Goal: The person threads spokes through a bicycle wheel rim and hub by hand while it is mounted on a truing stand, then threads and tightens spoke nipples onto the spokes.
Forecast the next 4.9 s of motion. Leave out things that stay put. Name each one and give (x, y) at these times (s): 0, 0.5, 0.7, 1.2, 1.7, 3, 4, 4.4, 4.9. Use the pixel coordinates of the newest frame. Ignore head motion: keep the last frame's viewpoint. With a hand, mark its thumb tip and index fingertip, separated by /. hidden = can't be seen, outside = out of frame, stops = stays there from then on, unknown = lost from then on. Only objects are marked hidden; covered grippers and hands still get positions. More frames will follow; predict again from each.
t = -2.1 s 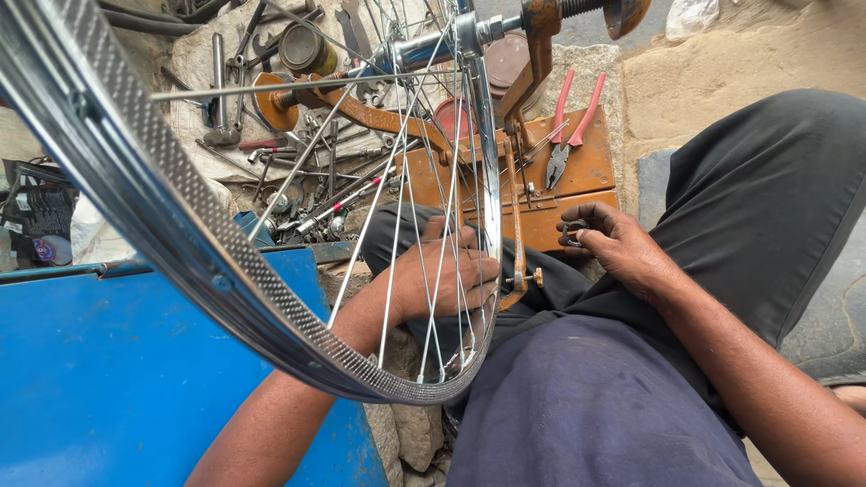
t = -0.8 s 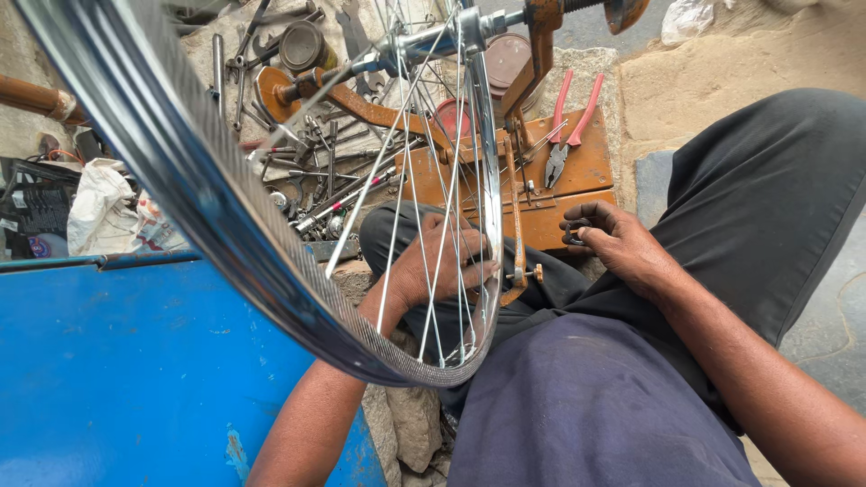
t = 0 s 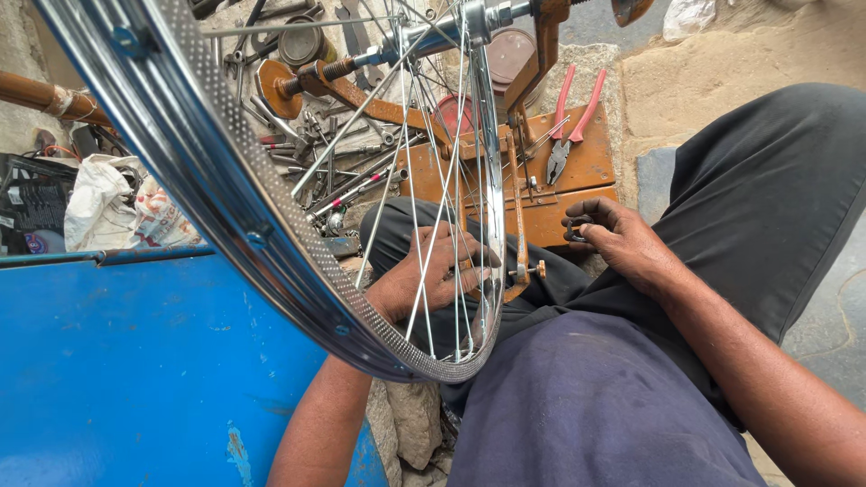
small round metal spoke wrench: (575, 233) (576, 230) (576, 230) (577, 229) (578, 228) (575, 231) (575, 229) (576, 228) (546, 224)
left hand: (486, 275)/(492, 251) (492, 285)/(489, 260) (482, 273)/(477, 254) (499, 265)/(482, 250) (500, 274)/(485, 255) (495, 276)/(480, 256) (500, 269)/(493, 253) (490, 268)/(496, 251) (478, 248)/(476, 233)
right hand: (582, 226)/(568, 214) (584, 224)/(570, 212) (584, 224)/(570, 212) (585, 222)/(571, 211) (584, 222)/(570, 210) (580, 223)/(568, 215) (580, 223)/(571, 214) (581, 222)/(572, 213) (558, 229)/(546, 213)

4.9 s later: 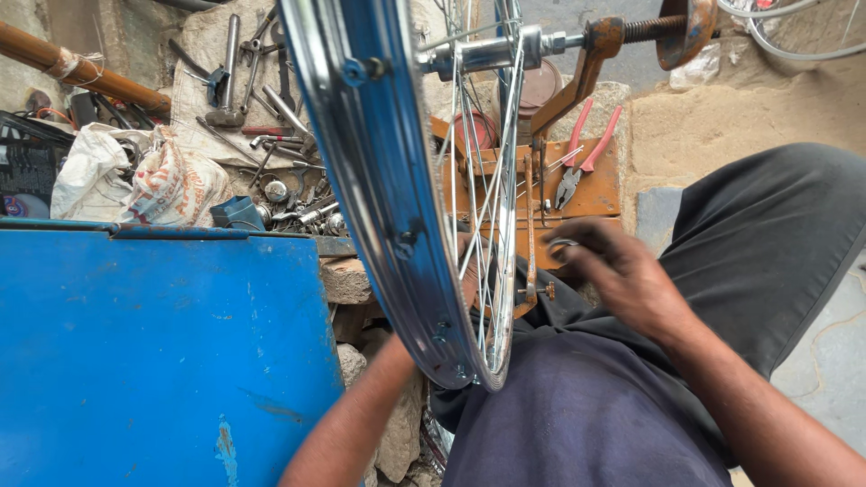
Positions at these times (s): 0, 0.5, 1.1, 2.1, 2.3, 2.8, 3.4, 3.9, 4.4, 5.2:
chrome spoked bicycle wheel: (482, 53) (491, 54) (486, 48) (444, 51) (433, 56) (434, 56) (494, 44) (478, 56) (497, 58) (496, 51)
small round metal spoke wrench: (560, 248) (510, 278) (506, 275) hidden hidden hidden (517, 263) (509, 273) (517, 288) (516, 284)
left hand: (489, 262)/(488, 247) (504, 277)/(500, 272) (509, 282)/(504, 278) (509, 242)/(505, 241) (509, 243)/(505, 242) (514, 243)/(510, 242) (482, 260)/(482, 258) (486, 270)/(485, 271) (507, 270)/(496, 262) (507, 266)/(494, 261)
right hand: (573, 254)/(560, 237) (515, 280)/(512, 269) (511, 276)/(503, 263) (506, 274)/(495, 252) (495, 267)/(490, 246) (493, 265)/(482, 252) (532, 260)/(521, 241) (534, 274)/(525, 261) (522, 280)/(520, 260) (526, 278)/(521, 262)

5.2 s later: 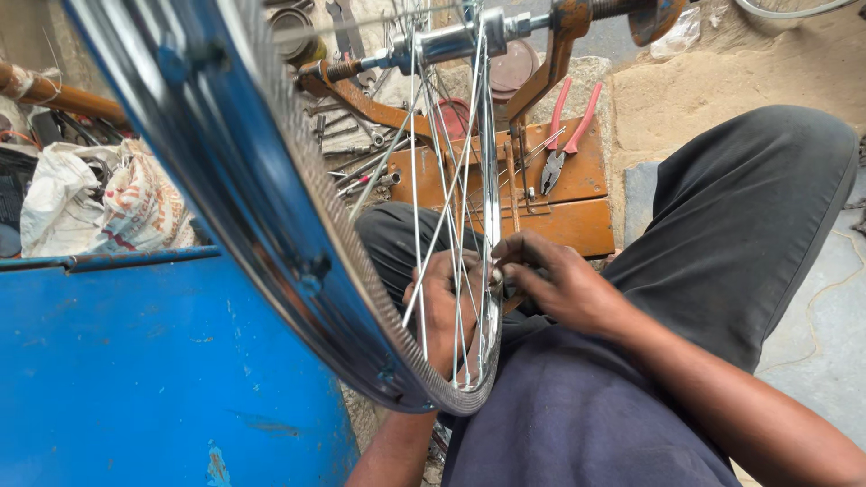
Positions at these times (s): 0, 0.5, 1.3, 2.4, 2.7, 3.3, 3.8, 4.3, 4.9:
left hand: (483, 261)/(471, 257) (482, 275)/(471, 257) (474, 278)/(469, 273) (486, 277)/(472, 269) (481, 275)/(469, 268) (477, 274)/(471, 271) (479, 276)/(466, 267) (490, 273)/(471, 264) (485, 269)/(469, 273)
right hand: (503, 271)/(498, 254) (491, 276)/(484, 268) (501, 280)/(487, 266) (509, 288)/(499, 250) (510, 291)/(503, 262) (516, 298)/(501, 247) (513, 294)/(495, 255) (508, 286)/(500, 250) (508, 285)/(511, 269)

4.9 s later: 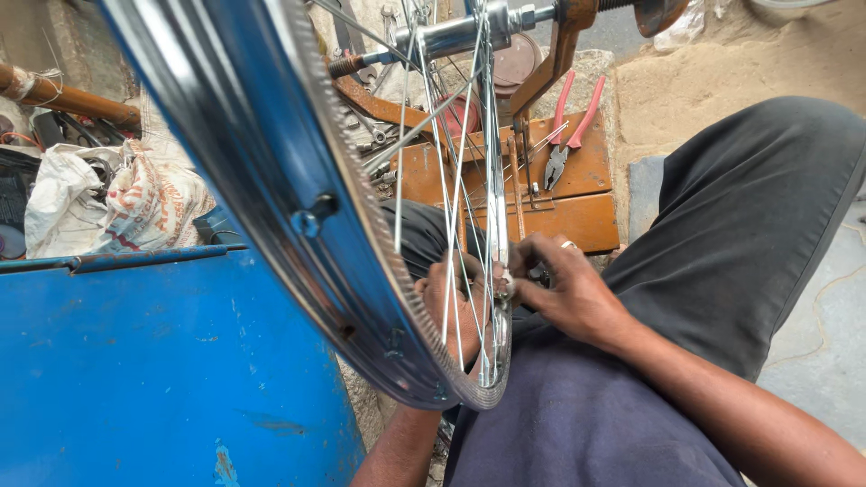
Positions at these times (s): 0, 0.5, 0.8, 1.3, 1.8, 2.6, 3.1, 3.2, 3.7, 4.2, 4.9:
chrome spoked bicycle wheel: (452, 35) (450, 39) (455, 41) (459, 35) (455, 38) (451, 29) (471, 28) (469, 27) (459, 22) (471, 36) (454, 41)
left hand: (493, 265)/(476, 270) (506, 269)/(483, 268) (496, 268)/(479, 272) (503, 270)/(482, 275) (483, 257)/(481, 266) (492, 261)/(488, 251) (488, 254)/(486, 249) (485, 248)/(487, 255) (491, 250)/(487, 261) (491, 258)/(478, 245) (509, 279)/(480, 242)
right hand: (516, 281)/(519, 265) (513, 286)/(505, 259) (513, 281)/(515, 270) (517, 278)/(504, 259) (510, 283)/(505, 268) (501, 283)/(508, 281) (521, 284)/(527, 278) (526, 279)/(532, 272) (541, 277)/(546, 272) (525, 263)/(521, 252) (511, 267)/(505, 246)

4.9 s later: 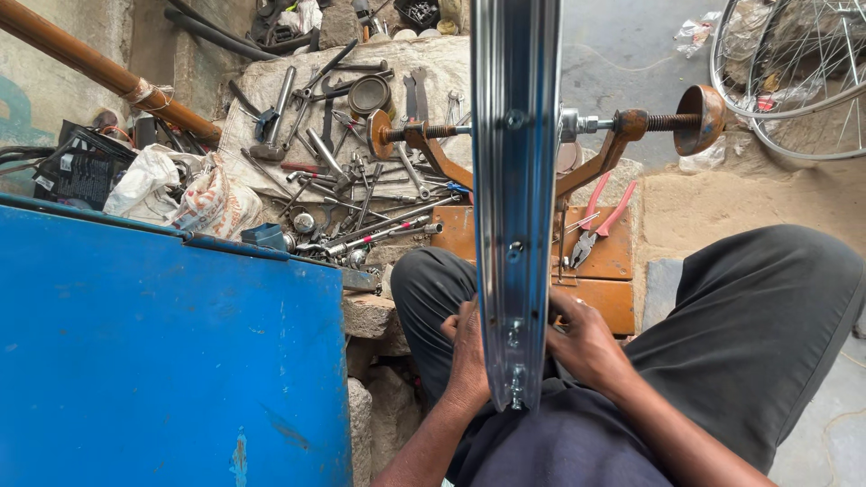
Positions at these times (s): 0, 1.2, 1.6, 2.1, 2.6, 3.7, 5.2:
chrome spoked bicycle wheel: (521, 127) (519, 125) (516, 128) (522, 128) (524, 124) (510, 125) (547, 119)
small round metal spoke wrench: hidden (531, 339) (533, 318) (524, 329) (534, 324) hidden hidden
left hand: (532, 338)/(511, 298) (513, 343)/(509, 324) (502, 312)/(502, 306) (511, 331)/(504, 309) (527, 317)/(501, 306) (516, 338)/(501, 308) (527, 313)/(521, 312)
right hand: (537, 326)/(533, 307) (533, 330)/(518, 314) (542, 317)/(539, 301) (531, 336)/(528, 320) (537, 322)/(535, 295) (538, 339)/(534, 320) (562, 329)/(564, 315)

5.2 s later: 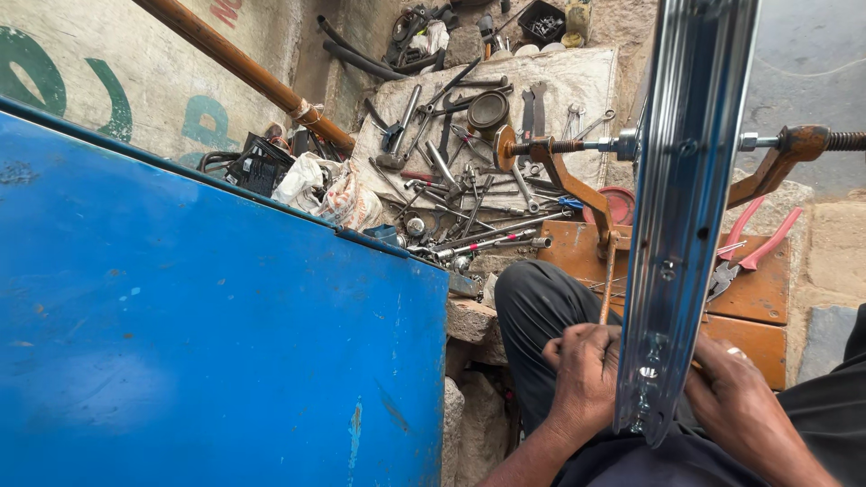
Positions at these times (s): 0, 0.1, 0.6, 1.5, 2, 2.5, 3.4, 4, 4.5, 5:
chrome spoked bicycle wheel: (683, 143) (687, 145) (684, 147) (690, 154) (695, 150) (695, 150) (646, 138) stops
small round metal spoke wrench: hidden hidden hidden hidden hidden hidden (638, 345) (623, 358) (637, 352) (623, 364)
left hand: (633, 342)/(624, 341) (632, 342)/(620, 342) (635, 345)/(624, 347) (642, 337)/(624, 351) (649, 342)/(634, 352) (650, 344)/(620, 335) (607, 338)/(598, 332) (610, 335)/(607, 338) (608, 336)/(608, 328) (606, 346)/(601, 337)
right hand: (672, 368)/(675, 353) (671, 378)/(671, 363) (662, 369)/(667, 362) (675, 374)/(674, 357) (681, 376)/(678, 370) (670, 377)/(679, 378) (647, 352)/(636, 328) (633, 359)/(625, 338) (651, 355)/(645, 332) (634, 366)/(621, 347)

